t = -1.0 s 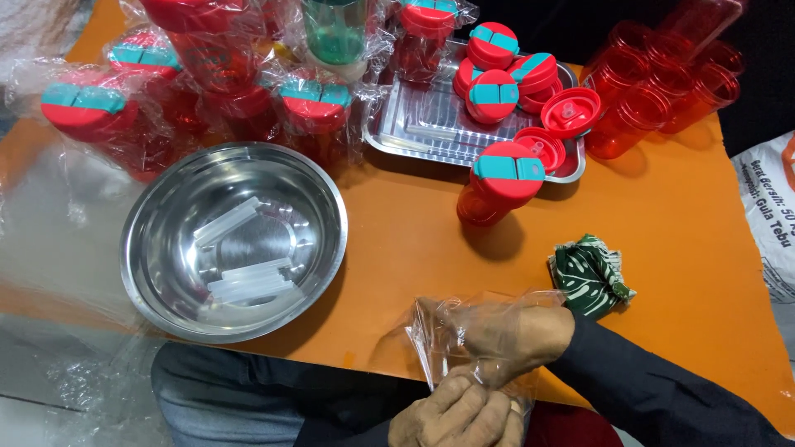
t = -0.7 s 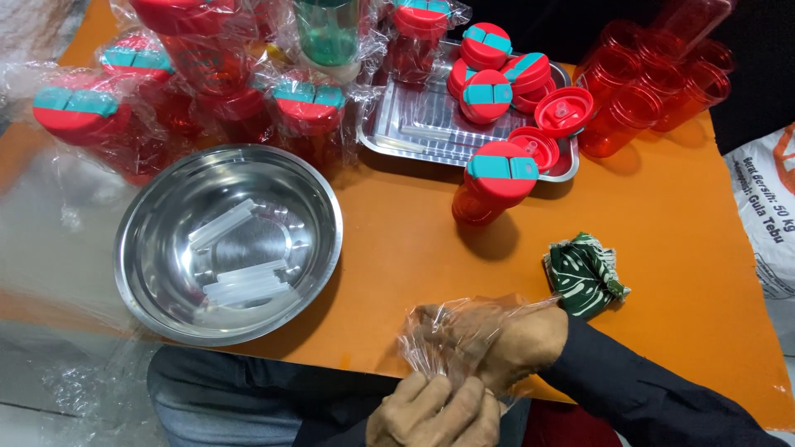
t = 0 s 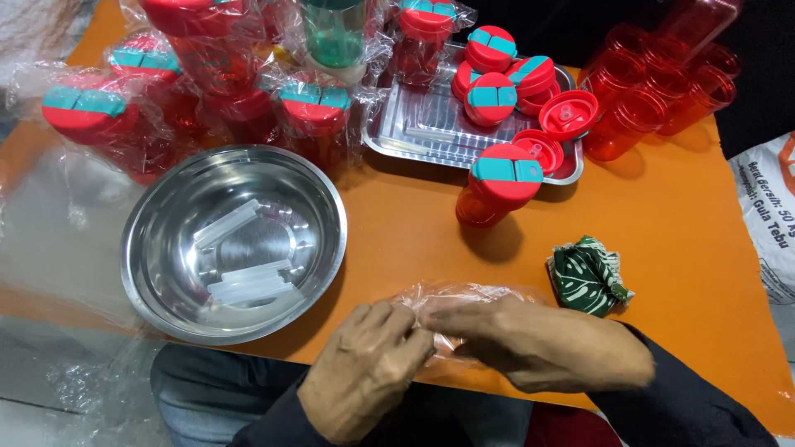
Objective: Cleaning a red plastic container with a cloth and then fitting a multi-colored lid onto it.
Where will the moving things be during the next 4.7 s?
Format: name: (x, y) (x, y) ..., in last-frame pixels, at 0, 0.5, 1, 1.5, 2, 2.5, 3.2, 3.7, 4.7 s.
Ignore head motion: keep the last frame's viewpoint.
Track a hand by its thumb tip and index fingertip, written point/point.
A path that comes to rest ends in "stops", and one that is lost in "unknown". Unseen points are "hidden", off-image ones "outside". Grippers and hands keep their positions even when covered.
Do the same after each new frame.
clear plastic bag: (457, 320) (439, 286) (445, 307) (434, 324) (430, 328) (434, 326) (421, 297) (412, 265) (398, 253)
left hand: (432, 340)/(420, 338) (419, 355)/(386, 352) (422, 390)/(394, 357) (405, 312)/(390, 322) (397, 286)/(377, 252) (385, 275)/(383, 273) (422, 314)/(418, 270) (379, 230)/(378, 235) (341, 224)/(344, 220)
right hand: (470, 347)/(407, 324) (507, 346)/(495, 282) (490, 318)/(491, 307) (480, 352)/(492, 342) (483, 375)/(487, 341) (496, 343)/(506, 331) (473, 301)/(481, 291) (458, 348)/(487, 215) (445, 296)/(434, 279)

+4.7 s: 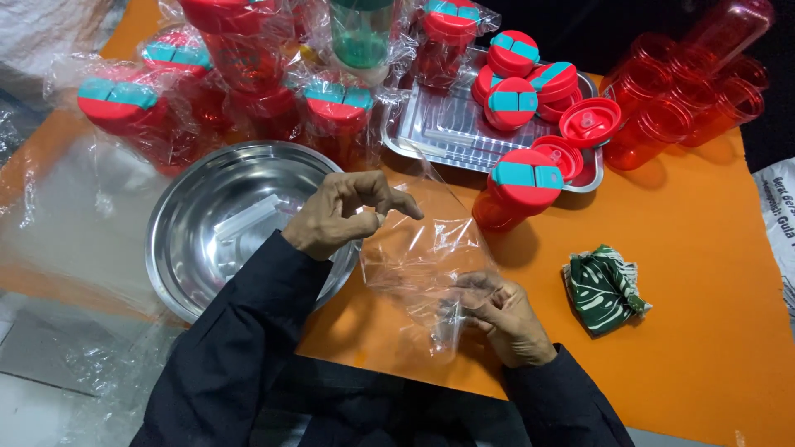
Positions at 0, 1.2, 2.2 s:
clear plastic bag: (425, 255) (458, 268) (435, 302)
red container with red and teal lid: (518, 192) (515, 193) (518, 167)
left hand: (372, 223)/(376, 219) (444, 308)/(447, 313) (452, 282)/(466, 291)
right hand: (469, 300)/(456, 283) (515, 229)/(513, 146) (499, 181)/(553, 102)

